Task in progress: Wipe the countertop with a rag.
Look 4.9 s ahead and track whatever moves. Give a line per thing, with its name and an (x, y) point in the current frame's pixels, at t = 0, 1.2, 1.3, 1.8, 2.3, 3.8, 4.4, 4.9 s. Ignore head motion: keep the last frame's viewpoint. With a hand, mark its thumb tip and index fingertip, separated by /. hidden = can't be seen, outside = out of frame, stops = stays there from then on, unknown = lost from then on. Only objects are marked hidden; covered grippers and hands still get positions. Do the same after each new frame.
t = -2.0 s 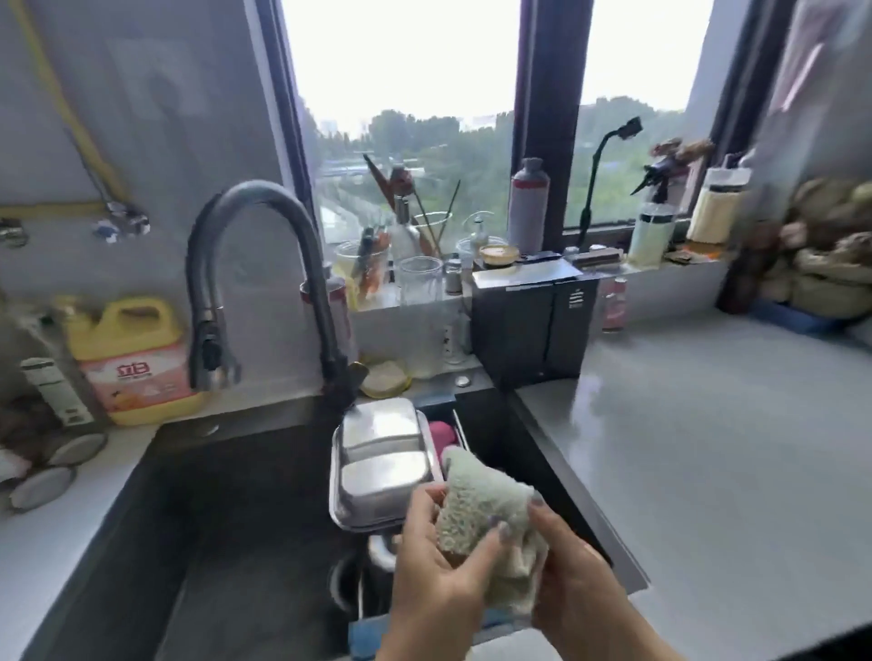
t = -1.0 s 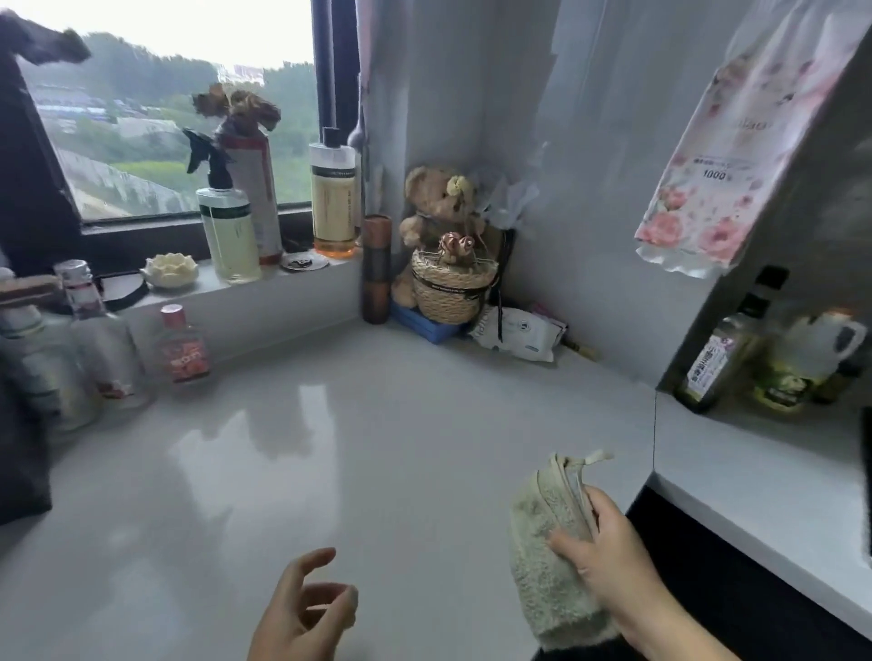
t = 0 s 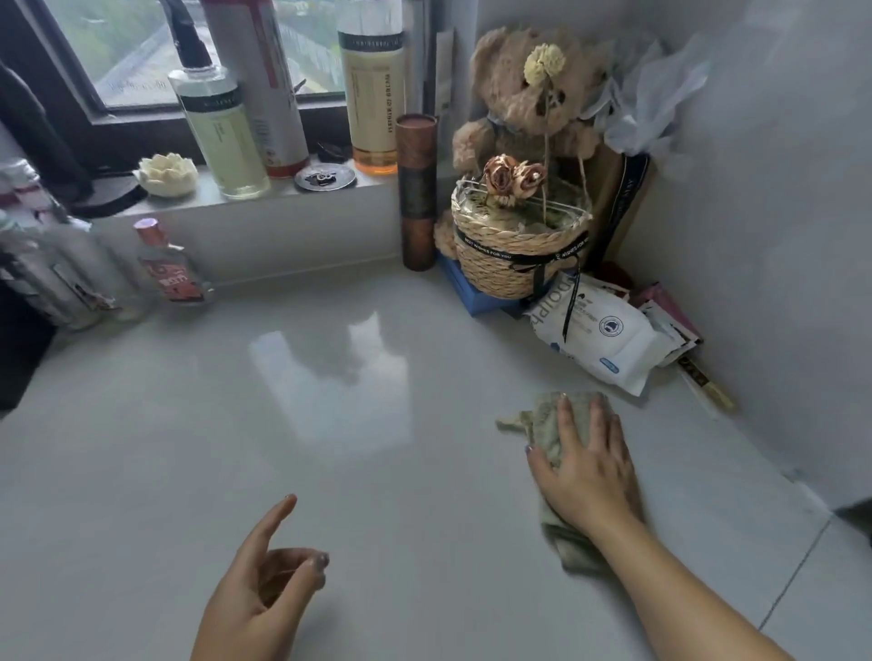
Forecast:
light green rag: (570, 470) (194, 423) (280, 388) (196, 374) (69, 415) (621, 519) (701, 500) outside
left hand: (317, 563)/(312, 504) (67, 553)/(51, 502) (56, 540)/(40, 495) outside outside (311, 599)/(306, 537) (395, 618)/(367, 548) (407, 613)/(383, 536)
right hand: (530, 440)/(565, 388) (172, 418)/(186, 373) (251, 367)/(269, 331) (167, 351)/(195, 316) (34, 414)/(57, 368) (586, 507)/(601, 453) (682, 487)/(681, 435) (838, 653)/(827, 577)

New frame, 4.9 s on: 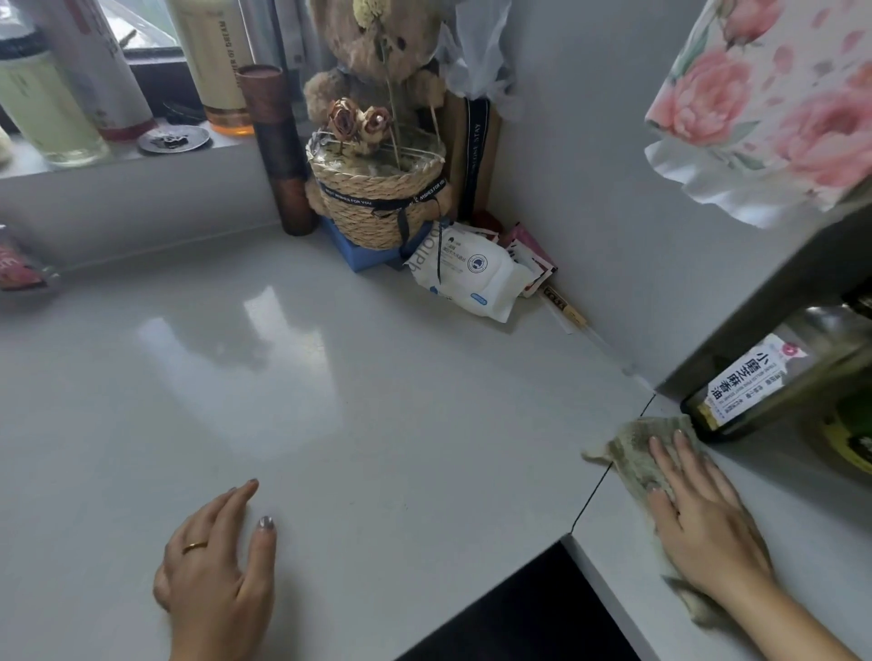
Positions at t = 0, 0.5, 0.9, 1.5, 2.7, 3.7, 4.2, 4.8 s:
light green rag: (665, 497) (649, 543) (658, 452) (558, 456) (179, 531) outside outside (34, 446)
left hand: (273, 529)/(262, 478) (393, 499)/(381, 453) (418, 477)/(404, 435) (287, 478)/(286, 435) outside outside outside outside
right hand: (649, 488)/(648, 437) (639, 546)/(636, 489) (630, 439)/(649, 393) (522, 462)/(533, 416) (159, 528)/(129, 475) outside/(61, 614) outside outside/(34, 400)

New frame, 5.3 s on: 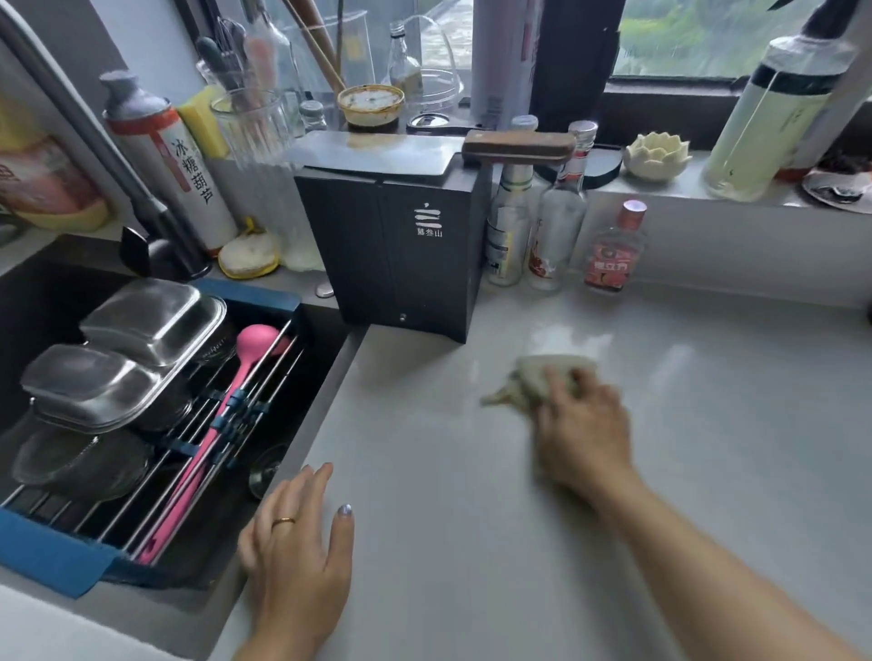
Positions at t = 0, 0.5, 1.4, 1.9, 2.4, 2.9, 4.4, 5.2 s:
light green rag: (550, 402) (512, 358) (360, 454) (66, 643) outside outside outside outside
left hand: (346, 510)/(333, 464) (371, 491)/(350, 449) outside/(63, 590) outside outside outside outside/(647, 636) outside
right hand: (539, 398)/(545, 359) (497, 343)/(501, 309) (339, 450)/(355, 408) outside/(86, 655) outside outside outside outside

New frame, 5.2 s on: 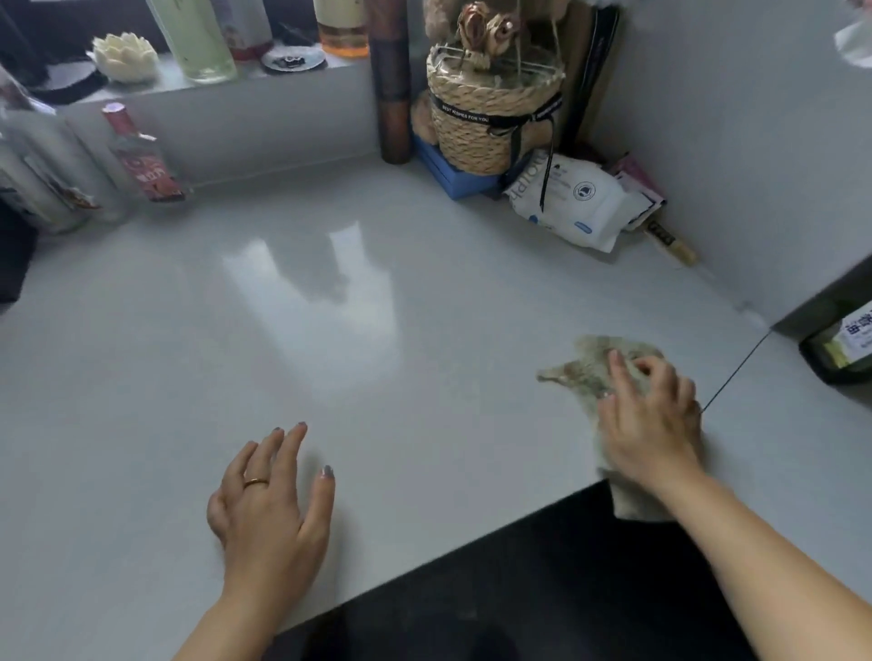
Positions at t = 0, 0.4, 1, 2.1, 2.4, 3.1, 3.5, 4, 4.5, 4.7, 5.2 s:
light green rag: (624, 406) (635, 416) (290, 553) (233, 358) (446, 331) (614, 311) (420, 282) (529, 341) (429, 226) (397, 206) (270, 214)
left hand: (325, 474)/(304, 424) (315, 546)/(279, 491) outside/(0, 657) (167, 417)/(165, 372) (349, 362)/(335, 332) (395, 356)/(382, 324) (346, 347)/(331, 320) (344, 325)/(335, 300) (306, 319)/(294, 299) (277, 310)/(263, 296) (281, 311)/(255, 294)
right hand: (596, 390)/(609, 344) (643, 503)/(613, 349) outside/(293, 515) (225, 392)/(225, 333) (442, 354)/(442, 304) (598, 322)/(606, 284) (416, 297)/(409, 258) (510, 386)/(501, 339) (416, 237)/(420, 206) (385, 219)/(387, 188) (270, 232)/(257, 201)

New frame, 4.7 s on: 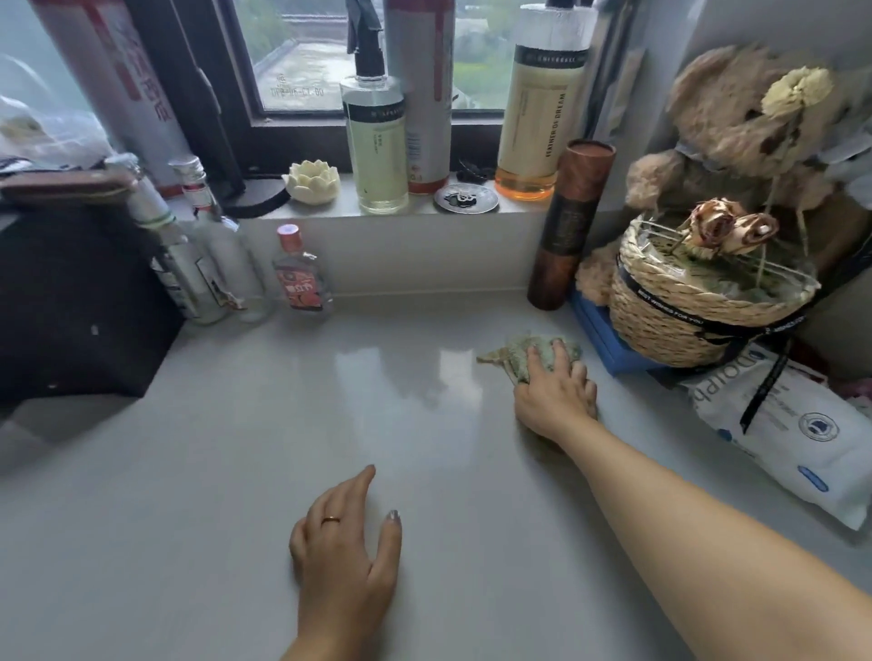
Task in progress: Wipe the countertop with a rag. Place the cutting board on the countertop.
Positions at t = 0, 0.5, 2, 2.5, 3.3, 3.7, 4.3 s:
light green rag: (540, 365) (399, 347) outside outside outside stops
left hand: (393, 517)/(376, 466) (396, 515)/(367, 461) outside outside outside/(525, 629) outside unknown
right hand: (524, 380)/(531, 341) (395, 367)/(389, 327) outside outside/(137, 645) outside unknown

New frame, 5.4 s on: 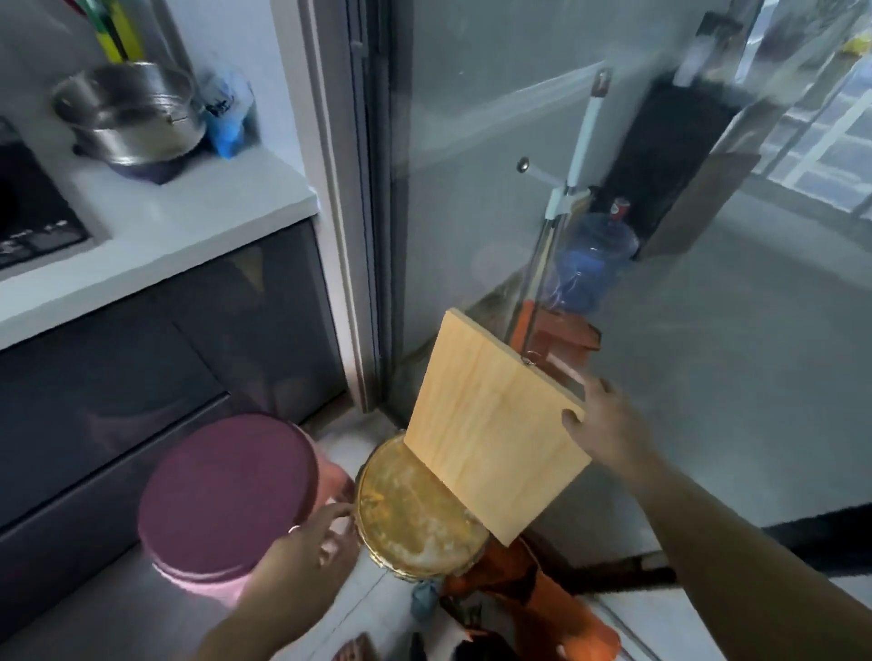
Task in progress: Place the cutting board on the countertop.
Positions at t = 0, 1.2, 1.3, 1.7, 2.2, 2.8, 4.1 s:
left hand: (358, 541)/(362, 508) outside unknown

